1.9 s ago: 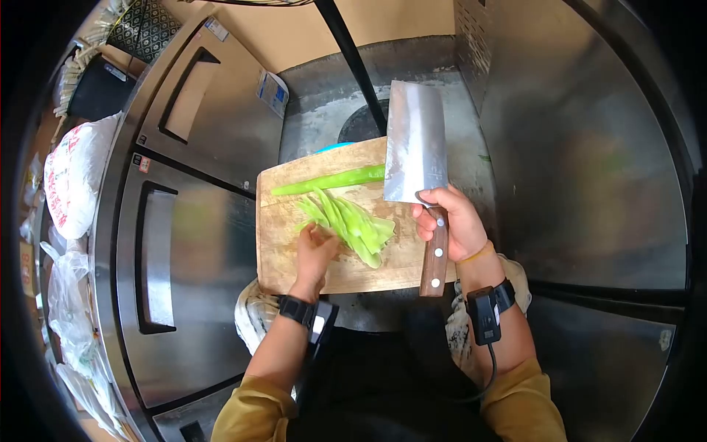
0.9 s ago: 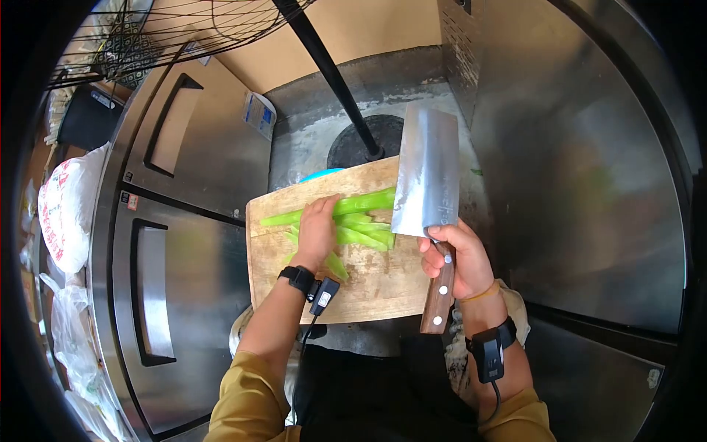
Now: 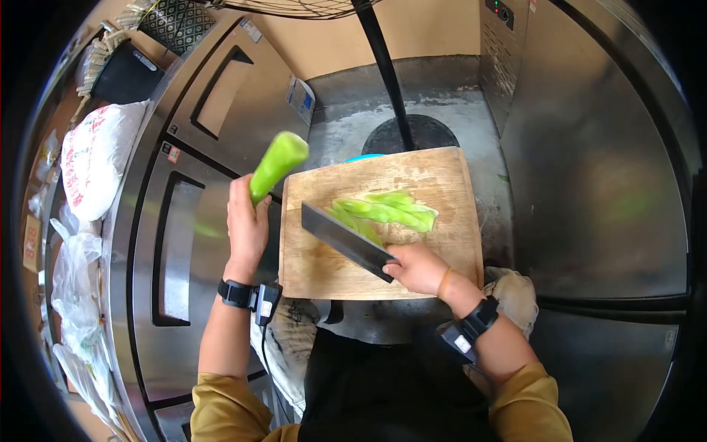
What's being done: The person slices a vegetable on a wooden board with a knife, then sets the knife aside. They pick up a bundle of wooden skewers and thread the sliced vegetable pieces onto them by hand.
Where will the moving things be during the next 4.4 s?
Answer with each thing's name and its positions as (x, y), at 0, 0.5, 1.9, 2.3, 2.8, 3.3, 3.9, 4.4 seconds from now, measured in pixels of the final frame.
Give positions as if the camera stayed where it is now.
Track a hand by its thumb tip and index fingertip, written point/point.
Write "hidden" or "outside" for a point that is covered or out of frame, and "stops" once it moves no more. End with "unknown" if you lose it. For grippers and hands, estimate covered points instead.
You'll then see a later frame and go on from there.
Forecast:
steel cleaver with wooden handle: (359, 250) (376, 221) (403, 218) (390, 238) (381, 244) (395, 236) (379, 253) (370, 240)
long peeled green celtuce stalk: (268, 177) (293, 239) (319, 255) (334, 247) (334, 251) (338, 246) (337, 248) (332, 249)
pile of thin green celtuce slices: (378, 215) (391, 205) (393, 197) (385, 198) stops
left hand: (264, 198)/(255, 177) (288, 247)/(291, 231) (320, 262)/(332, 251) (349, 267)/(360, 246) (362, 277)/(360, 260) (352, 271)/(354, 259) (345, 278)/(345, 260) (333, 273)/(326, 259)
right hand: (387, 268)/(389, 265) (401, 244)/(404, 239) (437, 236)/(434, 232) (424, 255)/(422, 253) (406, 273)/(409, 257) (416, 269)/(418, 249) (406, 284)/(402, 271) (407, 268)/(398, 259)

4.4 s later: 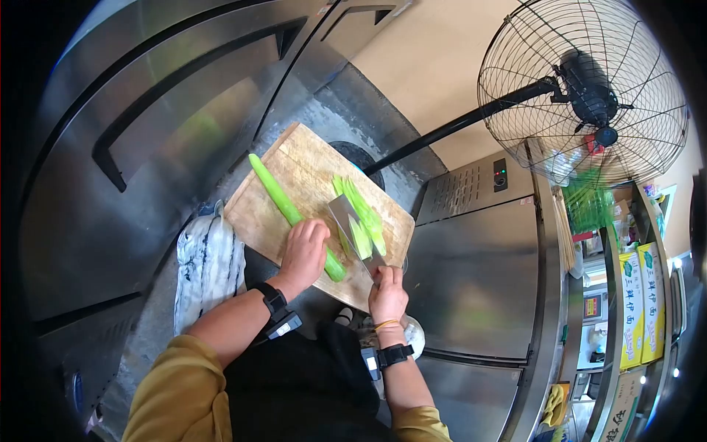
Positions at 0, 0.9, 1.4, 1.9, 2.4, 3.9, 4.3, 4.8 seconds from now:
steel cleaver with wooden handle: (361, 243) (386, 296) (431, 300) (419, 302) (365, 261) (355, 254) (353, 257) (349, 258)
long peeled green celtuce stalk: (295, 218) (288, 218) (288, 218) (288, 218) (292, 218) (285, 218) (279, 222) (284, 217)
left hand: (325, 249)/(330, 235) (357, 225)/(355, 224) (358, 233)/(348, 230) (359, 243)/(359, 235) (321, 267)/(339, 255) (322, 266)/(337, 251) (314, 267)/(328, 256) (321, 256)/(332, 251)
right hand: (379, 281)/(380, 271) (413, 326)/(413, 311) (434, 333)/(441, 324) (426, 336)/(432, 326) (380, 287)/(379, 279) (365, 281)/(368, 278) (363, 283)/(366, 278) (361, 285)/(363, 280)

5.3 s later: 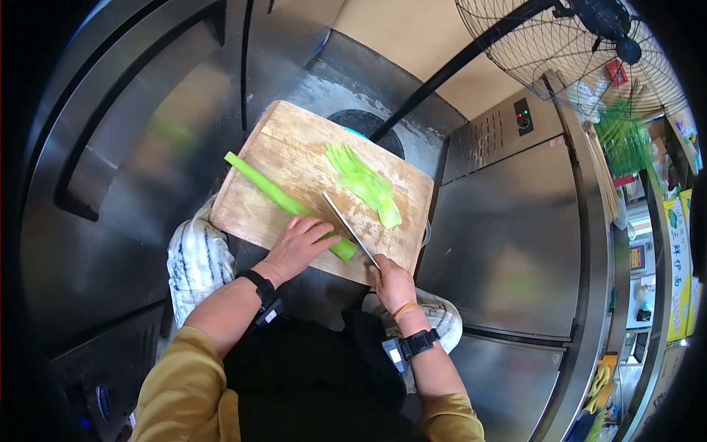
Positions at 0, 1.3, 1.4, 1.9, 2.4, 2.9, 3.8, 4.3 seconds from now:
right hand: (374, 268)/(375, 260) (398, 279)/(387, 261) (396, 278)/(386, 260) (388, 274)/(378, 259) (396, 274)/(388, 259) (398, 283)/(388, 269) (388, 281)/(380, 267) (393, 276)/(389, 262)

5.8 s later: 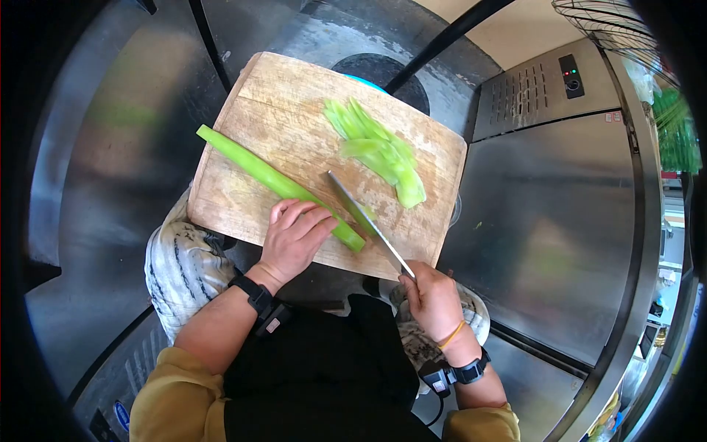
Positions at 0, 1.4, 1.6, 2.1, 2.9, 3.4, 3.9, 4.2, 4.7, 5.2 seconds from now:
steel cleaver with wooden handle: (377, 231) (367, 238) (367, 241) (353, 226) (365, 240) (360, 218) (363, 239) (360, 238) (362, 216) (360, 237)
right hand: (405, 279)/(405, 267) (402, 286)/(403, 277) (401, 287)/(400, 278) (384, 268)/(385, 260) (396, 288)/(401, 281) (384, 262)/(389, 252) (393, 290)/(398, 283) (390, 286)/(396, 280) (386, 268)/(390, 257) (389, 287)/(394, 282)

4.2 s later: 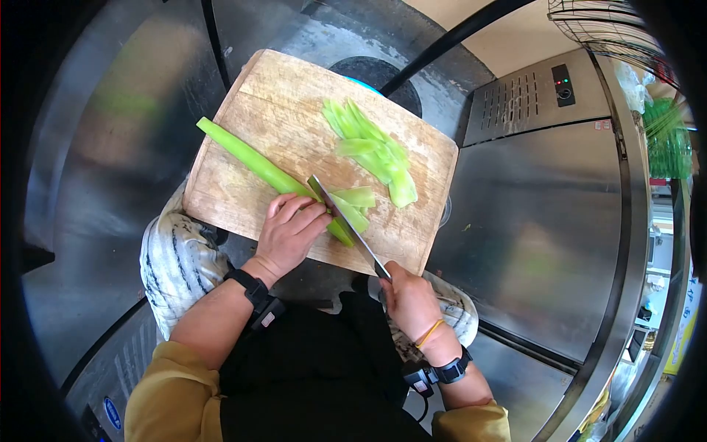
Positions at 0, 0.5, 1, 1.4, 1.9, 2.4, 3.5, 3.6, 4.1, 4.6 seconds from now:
steel cleaver with wooden handle: (355, 234) (357, 212) (355, 234) (342, 217) (352, 227) (343, 221) (341, 216) (341, 213) (346, 227) (339, 216)
right hand: (383, 282)/(389, 276) (379, 264)/(384, 253) (382, 282)/(387, 277) (364, 257)/(368, 249) (376, 278)/(382, 270) (364, 265)/(369, 256) (363, 260)/(365, 249) (360, 255)/(363, 245) (373, 275)/(376, 259) (362, 256)/(366, 242)

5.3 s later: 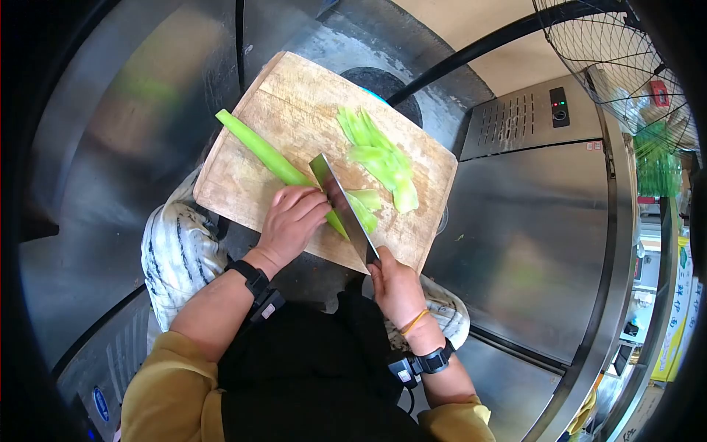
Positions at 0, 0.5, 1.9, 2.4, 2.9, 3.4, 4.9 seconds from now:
steel cleaver with wooden handle: (350, 220) (341, 201) (348, 211) (341, 212) (345, 204) (339, 206) (339, 190)
left hand: (321, 223)/(327, 207) (320, 221)/(327, 207) (317, 218)/(323, 202) (316, 218)/(321, 202) (315, 216)/(320, 200) (314, 215)/(319, 199) (310, 210)/(314, 195)
right hand: (372, 269)/(377, 254) (362, 240)/(367, 224) (369, 260)/(374, 244) (361, 256)/(366, 241) (364, 252)/(370, 236) (360, 250)/(365, 237) (353, 232)/(359, 219)

